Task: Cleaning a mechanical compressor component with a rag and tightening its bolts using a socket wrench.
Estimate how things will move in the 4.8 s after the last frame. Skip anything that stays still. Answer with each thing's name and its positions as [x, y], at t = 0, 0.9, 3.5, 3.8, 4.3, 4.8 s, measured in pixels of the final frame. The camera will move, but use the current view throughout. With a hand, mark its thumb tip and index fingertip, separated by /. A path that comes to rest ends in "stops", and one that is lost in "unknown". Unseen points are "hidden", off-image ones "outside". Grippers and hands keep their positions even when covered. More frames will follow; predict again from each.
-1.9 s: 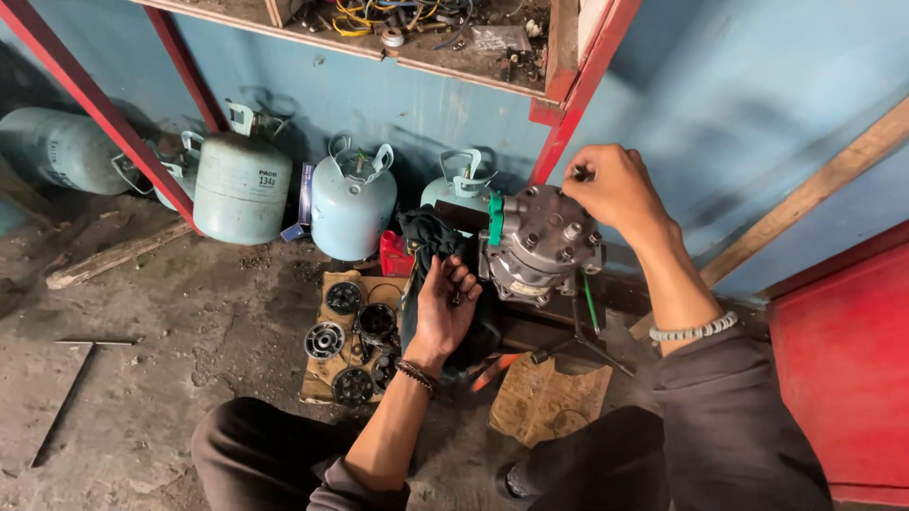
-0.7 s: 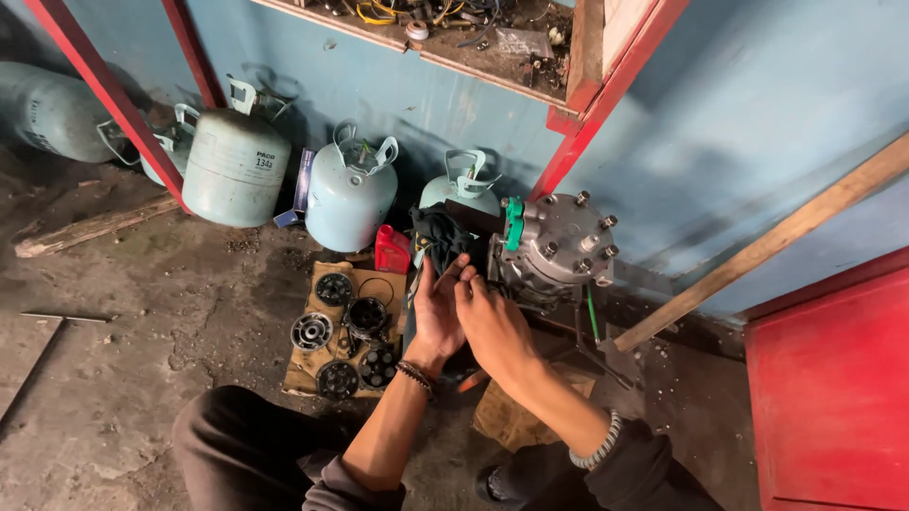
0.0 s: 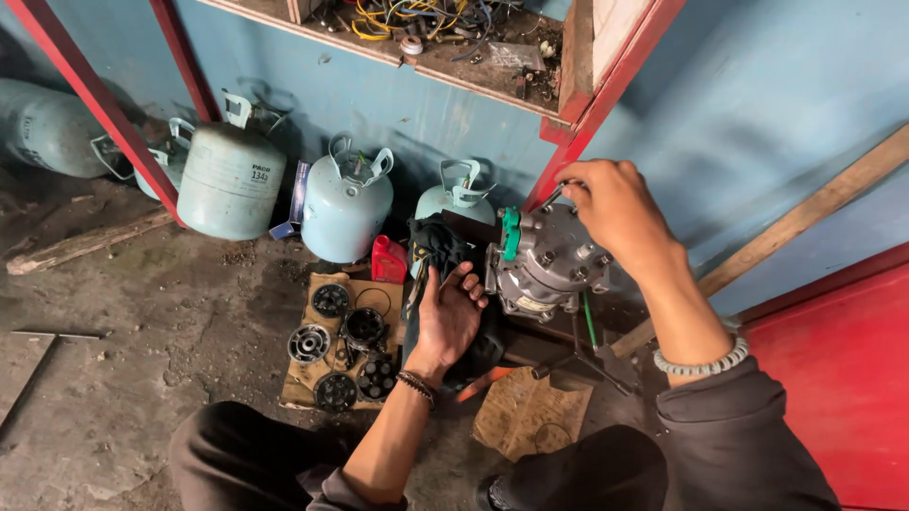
Y-shaped three-way socket wrench: [578, 353] [578, 353] [578, 353] [579, 364] [657, 361] [610, 201]
right hand: [571, 191]/[559, 186] [553, 205]/[550, 178] [560, 399]/[559, 365] [562, 398]/[555, 378] [641, 383]/[642, 366] [589, 225]/[584, 214]

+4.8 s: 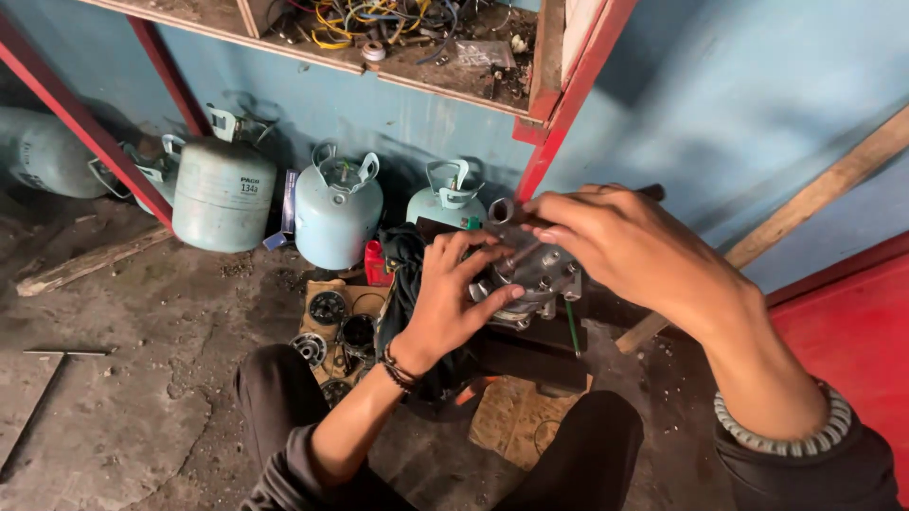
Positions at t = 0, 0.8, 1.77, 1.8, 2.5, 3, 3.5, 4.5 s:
Y-shaped three-way socket wrench: [557, 217] [584, 212] [603, 167] [598, 168] [541, 222] [581, 228] [540, 223] [512, 228]
right hand: [548, 239]/[543, 226] [606, 252]/[577, 191] [595, 168]/[569, 149] [590, 170]/[564, 149] [535, 226]/[522, 219] [586, 233]/[569, 236] [548, 238]/[537, 228] [531, 236]/[533, 229]

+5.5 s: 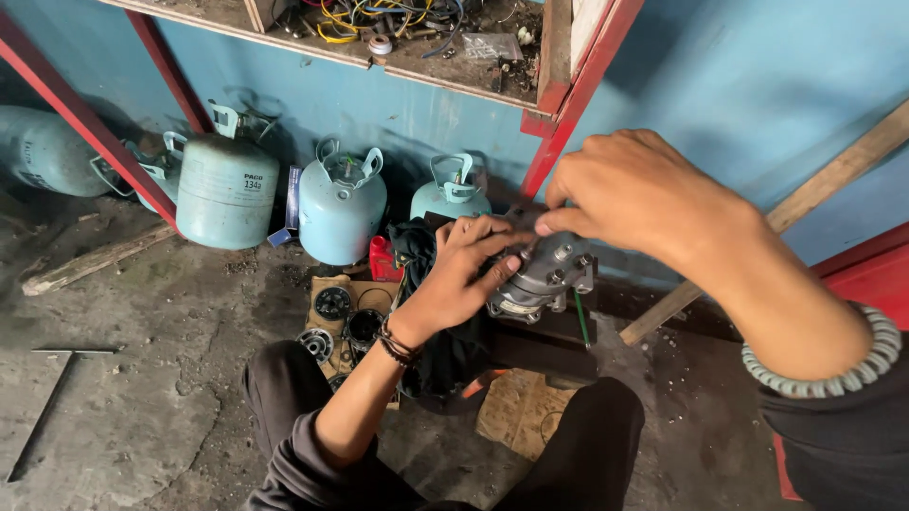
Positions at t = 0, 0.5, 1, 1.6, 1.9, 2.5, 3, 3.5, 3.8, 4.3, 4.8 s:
Y-shaped three-way socket wrench: [533, 224] [554, 222] [530, 232] [549, 221] [537, 226] [547, 218] [553, 222] [541, 231] [550, 227] [545, 239] [547, 216]
left hand: [519, 265]/[530, 244] [525, 263]/[536, 247] [518, 269]/[529, 265] [528, 270]/[535, 256] stops
right hand: [553, 226]/[579, 219] [543, 222]/[587, 240] [554, 241]/[560, 223] [594, 204]/[526, 202] [560, 236]/[572, 229] [592, 223]/[530, 212] [544, 221]/[594, 238] [539, 233]/[577, 234] [547, 211]/[575, 233] [554, 229]/[535, 236] [529, 220]/[579, 241]

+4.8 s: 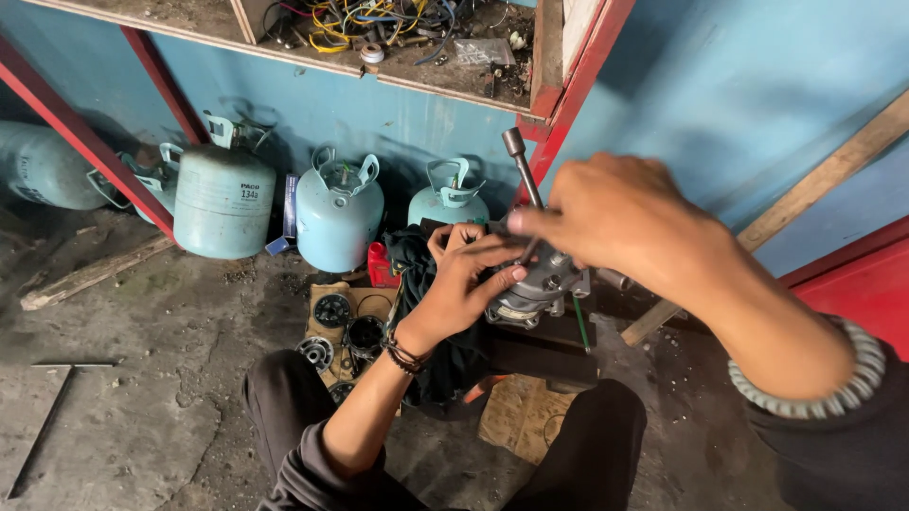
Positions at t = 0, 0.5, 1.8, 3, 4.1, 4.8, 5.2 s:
right hand: [524, 222]/[574, 241] [557, 235]/[557, 229] [570, 206]/[544, 194] [530, 227]/[578, 252] [547, 210]/[567, 223] [528, 225]/[568, 230] [576, 215]/[537, 201]

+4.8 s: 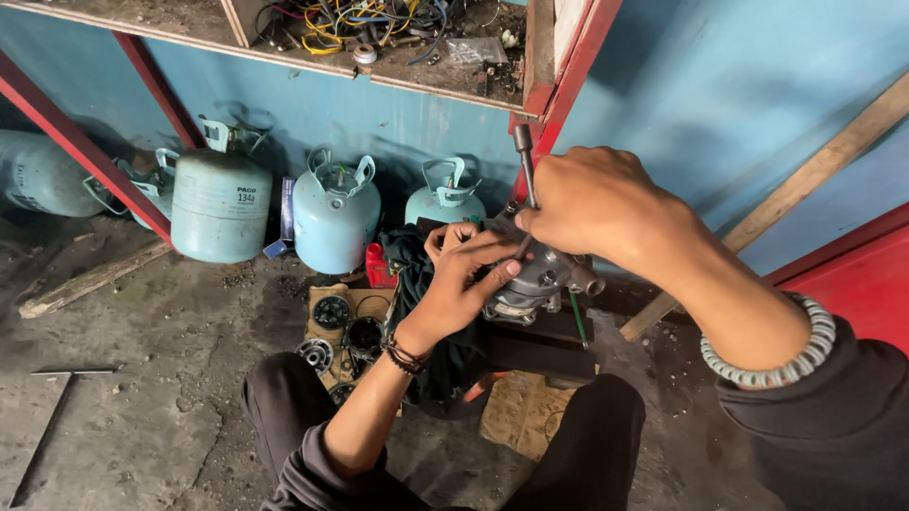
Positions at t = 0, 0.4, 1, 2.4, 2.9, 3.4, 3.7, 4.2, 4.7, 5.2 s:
Y-shaped three-way socket wrench: [535, 216] [533, 226] [533, 234] [531, 236] [538, 228] [536, 220] [535, 229] stops
right hand: [522, 223]/[562, 226] [569, 212]/[531, 198] [512, 221]/[562, 241] [548, 244]/[551, 231] [533, 216]/[565, 225] [531, 231]/[573, 250] [550, 206]/[560, 203] [557, 212]/[542, 215] [531, 237]/[576, 258] [546, 222]/[541, 223]

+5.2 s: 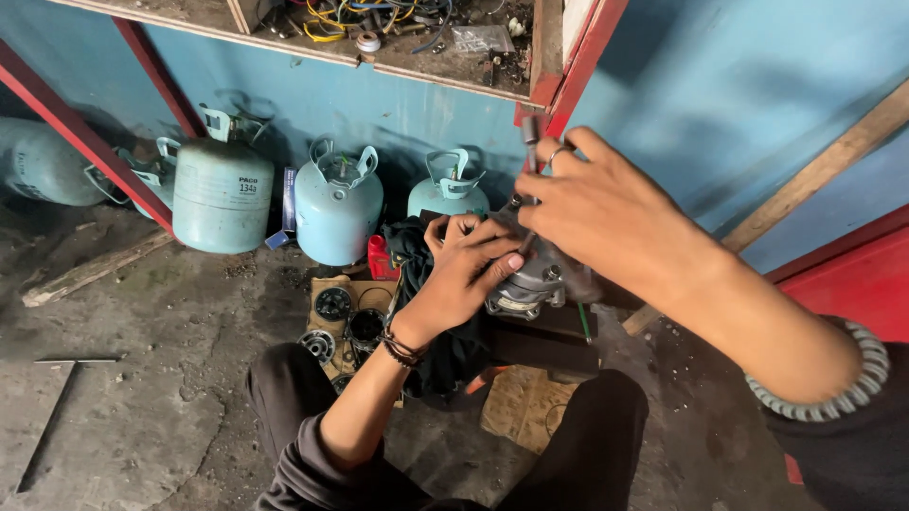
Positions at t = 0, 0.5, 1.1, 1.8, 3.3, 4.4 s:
right hand: [550, 214]/[545, 215] [525, 215]/[571, 251] [535, 222]/[582, 257] [547, 235]/[570, 232] [561, 223]/[529, 210] [550, 230]/[571, 224]

